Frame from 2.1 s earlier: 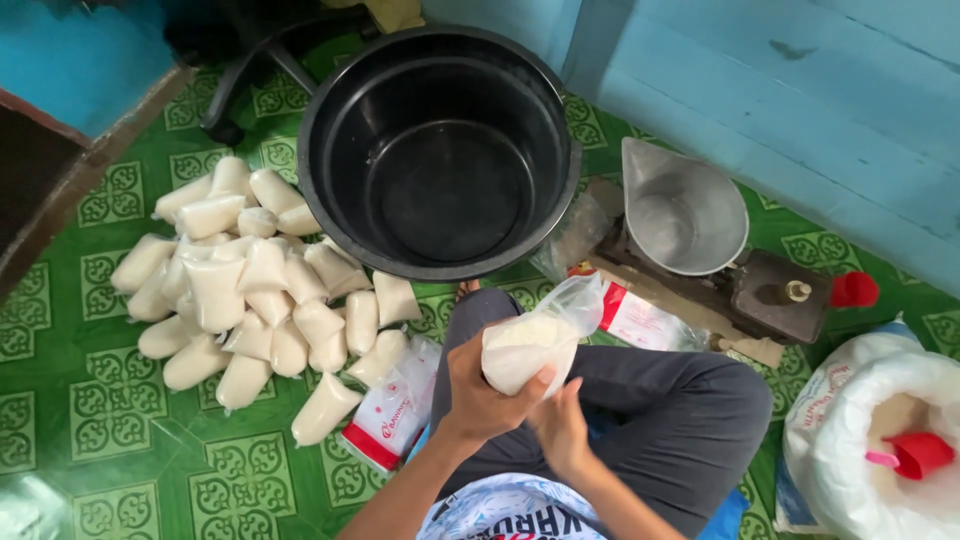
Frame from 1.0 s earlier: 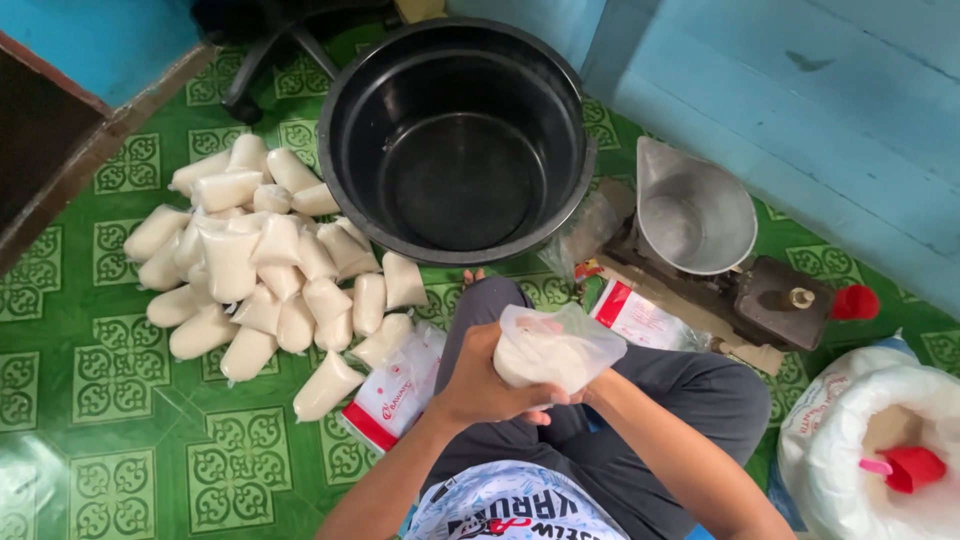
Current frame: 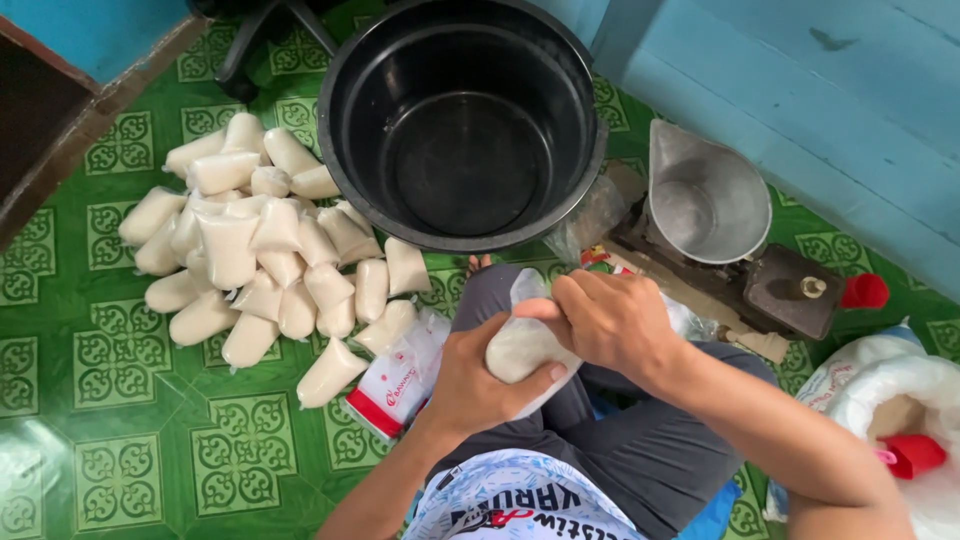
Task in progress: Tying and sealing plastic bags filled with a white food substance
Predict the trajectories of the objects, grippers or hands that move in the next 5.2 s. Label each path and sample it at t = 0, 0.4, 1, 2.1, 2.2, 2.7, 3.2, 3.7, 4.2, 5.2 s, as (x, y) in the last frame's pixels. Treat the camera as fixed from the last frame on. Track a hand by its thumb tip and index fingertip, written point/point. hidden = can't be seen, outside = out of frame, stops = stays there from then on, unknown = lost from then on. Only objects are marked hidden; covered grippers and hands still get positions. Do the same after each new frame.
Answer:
clear plastic bag of white sugar: (528, 347) (549, 380) (522, 312) (508, 290) (509, 291) (513, 299) (515, 295) (505, 304) (506, 308) (516, 310)
left hand: (561, 371)/(534, 339) (569, 405)/(550, 361) (544, 320)/(519, 292) (501, 275)/(491, 252) (527, 292)/(517, 226) (504, 306)/(494, 258) (481, 300)/(484, 277) (488, 290)/(486, 280) (499, 293)/(492, 290) (505, 295)/(496, 289)
right hand: (525, 307)/(579, 317) (558, 348)/(626, 334) (565, 288)/(554, 277) (533, 272)/(531, 273) (535, 274)/(534, 275) (534, 277)/(531, 279) (548, 276)/(536, 273) (509, 302)/(524, 276) (517, 304)/(535, 274) (516, 306)/(539, 298)

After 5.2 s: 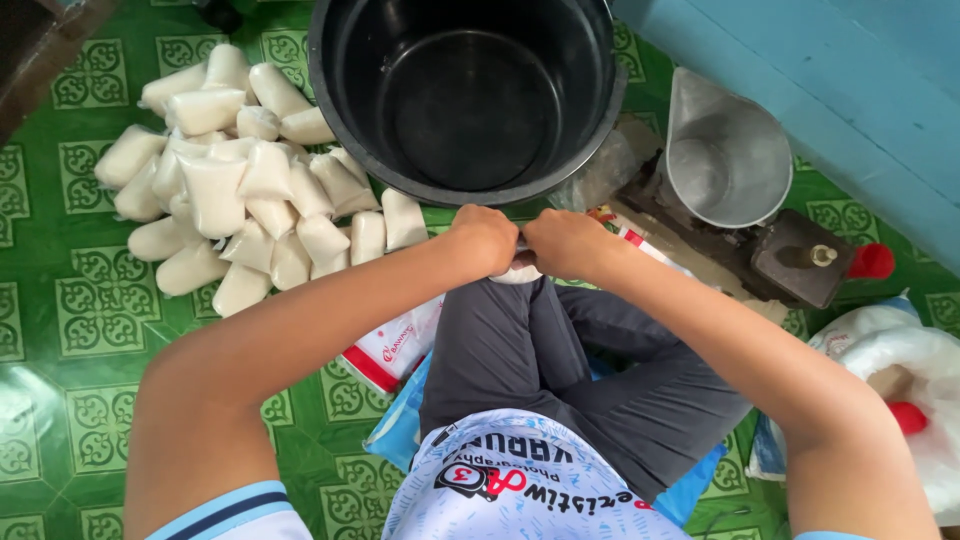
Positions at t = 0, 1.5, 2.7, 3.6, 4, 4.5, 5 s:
clear plastic bag of white sugar: (519, 270) (527, 267) (528, 302) (537, 301) (538, 295) (530, 282) (519, 281)
left hand: (508, 254)/(498, 247) (508, 263)/(499, 254) (512, 273)/(500, 292) (510, 297)/(500, 314) (544, 279)/(512, 300) (528, 261)/(522, 295) (519, 276)/(512, 306)
right hand: (520, 266)/(543, 258) (522, 269)/(538, 251) (542, 284)/(553, 286) (547, 301)/(575, 317) (545, 283)/(585, 300) (542, 265)/(559, 294) (533, 275)/(546, 298)

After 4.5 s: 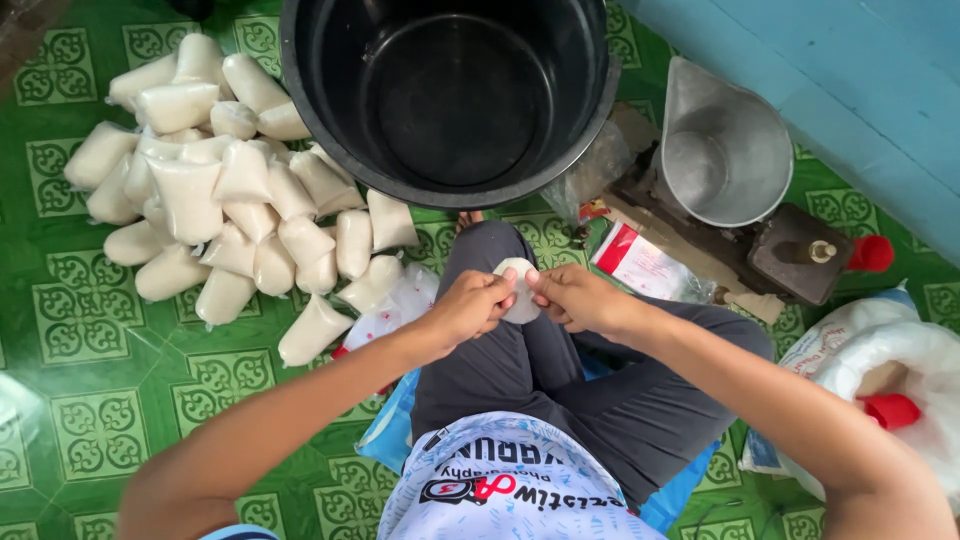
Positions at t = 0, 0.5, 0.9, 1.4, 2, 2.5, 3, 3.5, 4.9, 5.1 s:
clear plastic bag of white sugar: (518, 291) (507, 288) (515, 288) (591, 238) (648, 324) (749, 474) (594, 324) (574, 309) (774, 295) (741, 444)
left hand: (516, 269)/(509, 305) (507, 283)/(501, 314) (512, 283)/(502, 312) (588, 219)/(567, 226) (777, 338)/(743, 369) (640, 436)/(631, 452) (554, 288)/(520, 303) (567, 266)/(562, 296) (686, 339)/(659, 331) (646, 411)/(613, 400)
right hand: (530, 273)/(547, 304) (521, 283)/(535, 307) (533, 289)/(535, 312) (588, 253)/(575, 252) (726, 281)/(700, 300) (713, 381)/(689, 355) (620, 257)/(645, 267) (621, 273)/(636, 294) (674, 272)/(646, 296) (678, 343)/(649, 339)

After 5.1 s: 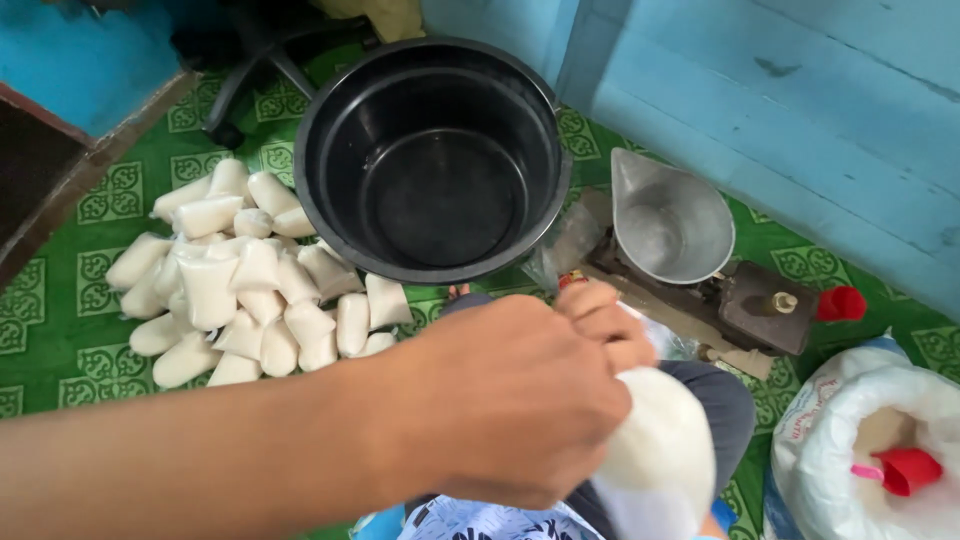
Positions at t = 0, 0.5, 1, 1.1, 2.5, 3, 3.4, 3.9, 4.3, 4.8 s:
clear plastic bag of white sugar: (660, 450) (486, 300) (481, 328) stops
left hand: (572, 422)/(550, 419) (469, 295)/(458, 324) (471, 326)/(465, 342) (469, 325)/(470, 339) (471, 315)/(483, 335) (478, 314)/(483, 309) (485, 318)/(470, 311) (484, 312)/(483, 308) (485, 313)/(474, 302) (489, 321)/(474, 303)
right hand: (605, 370)/(586, 371) (501, 297)/(525, 316) (496, 324)/(502, 333) (499, 320)/(505, 336) (504, 312)/(507, 333) (497, 328)/(488, 314) (494, 312)/(512, 293) (492, 315)/(482, 302) (491, 308)/(489, 308) (497, 308)/(490, 317)

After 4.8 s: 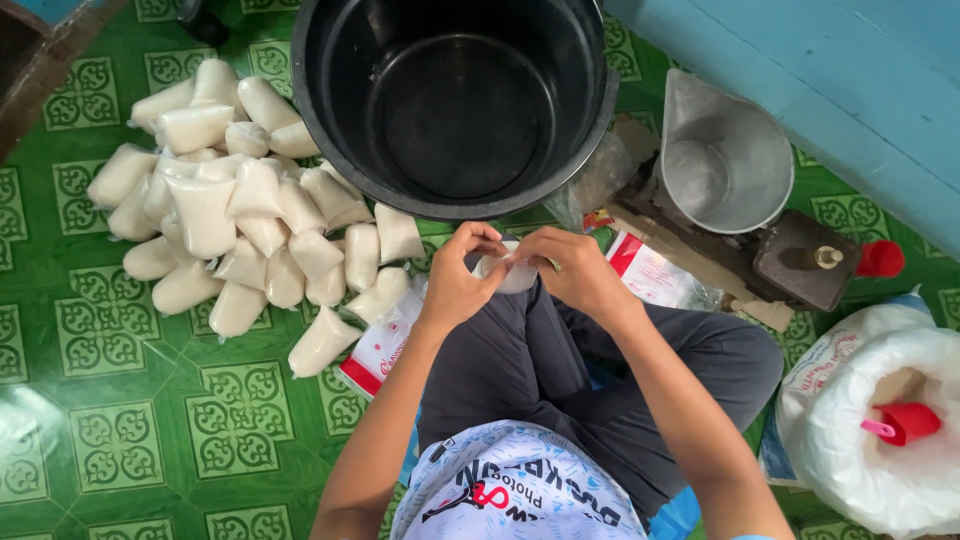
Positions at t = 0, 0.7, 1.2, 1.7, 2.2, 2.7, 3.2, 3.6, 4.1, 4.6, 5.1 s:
left hand: (513, 263)/(497, 243) (513, 264)/(499, 258) (522, 268)/(520, 255) (518, 258)/(507, 261) (489, 241)/(482, 252) (517, 257)/(526, 234) (501, 248)/(505, 263) (499, 245)/(501, 264) (497, 252)/(499, 264) (505, 246)/(507, 254) (512, 253)/(498, 249)
right hand: (524, 250)/(516, 260) (520, 258)/(525, 269) (517, 265)/(524, 271) (514, 264)/(524, 270) (524, 280)/(540, 286) (515, 273)/(524, 265) (518, 267)/(531, 269) (526, 269)/(534, 271) (506, 270)/(527, 277) (510, 255)/(522, 275) (505, 262)/(515, 259)

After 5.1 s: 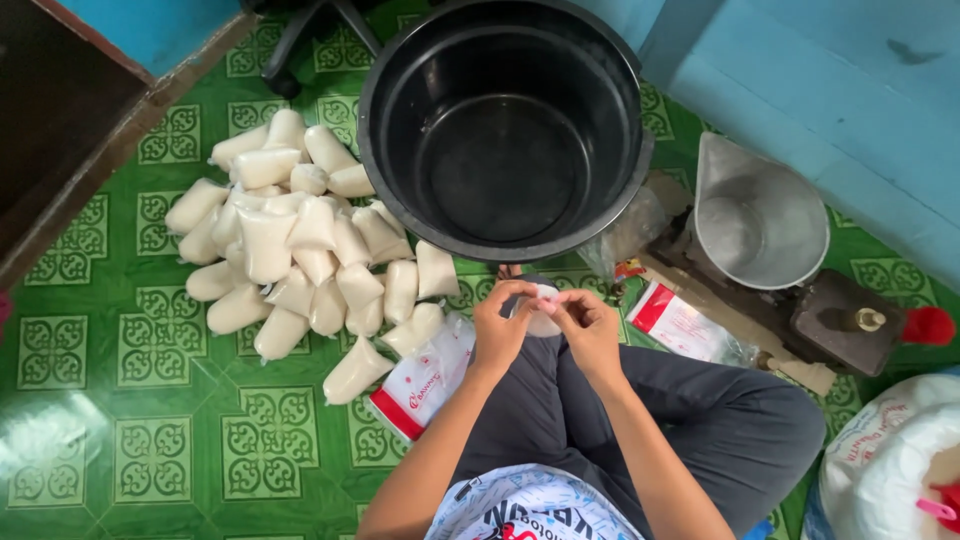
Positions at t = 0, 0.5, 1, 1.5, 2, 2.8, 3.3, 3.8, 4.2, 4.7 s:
left hand: (549, 297)/(536, 292) (545, 297)/(543, 298) (548, 297)/(546, 296) (544, 303)/(526, 283) (544, 314)/(526, 285) (543, 310)/(531, 299) (545, 306)/(550, 307) (543, 302)/(534, 308) (534, 287)/(526, 289) (554, 295)/(553, 292)
right hand: (542, 305)/(552, 303) (556, 295)/(565, 277) (546, 305)/(549, 289) (552, 302)/(549, 300) (567, 301)/(554, 311) (552, 317)/(559, 317) (546, 318)/(554, 325) (563, 302)/(561, 313) (554, 317)/(559, 318) (547, 314)/(558, 320)

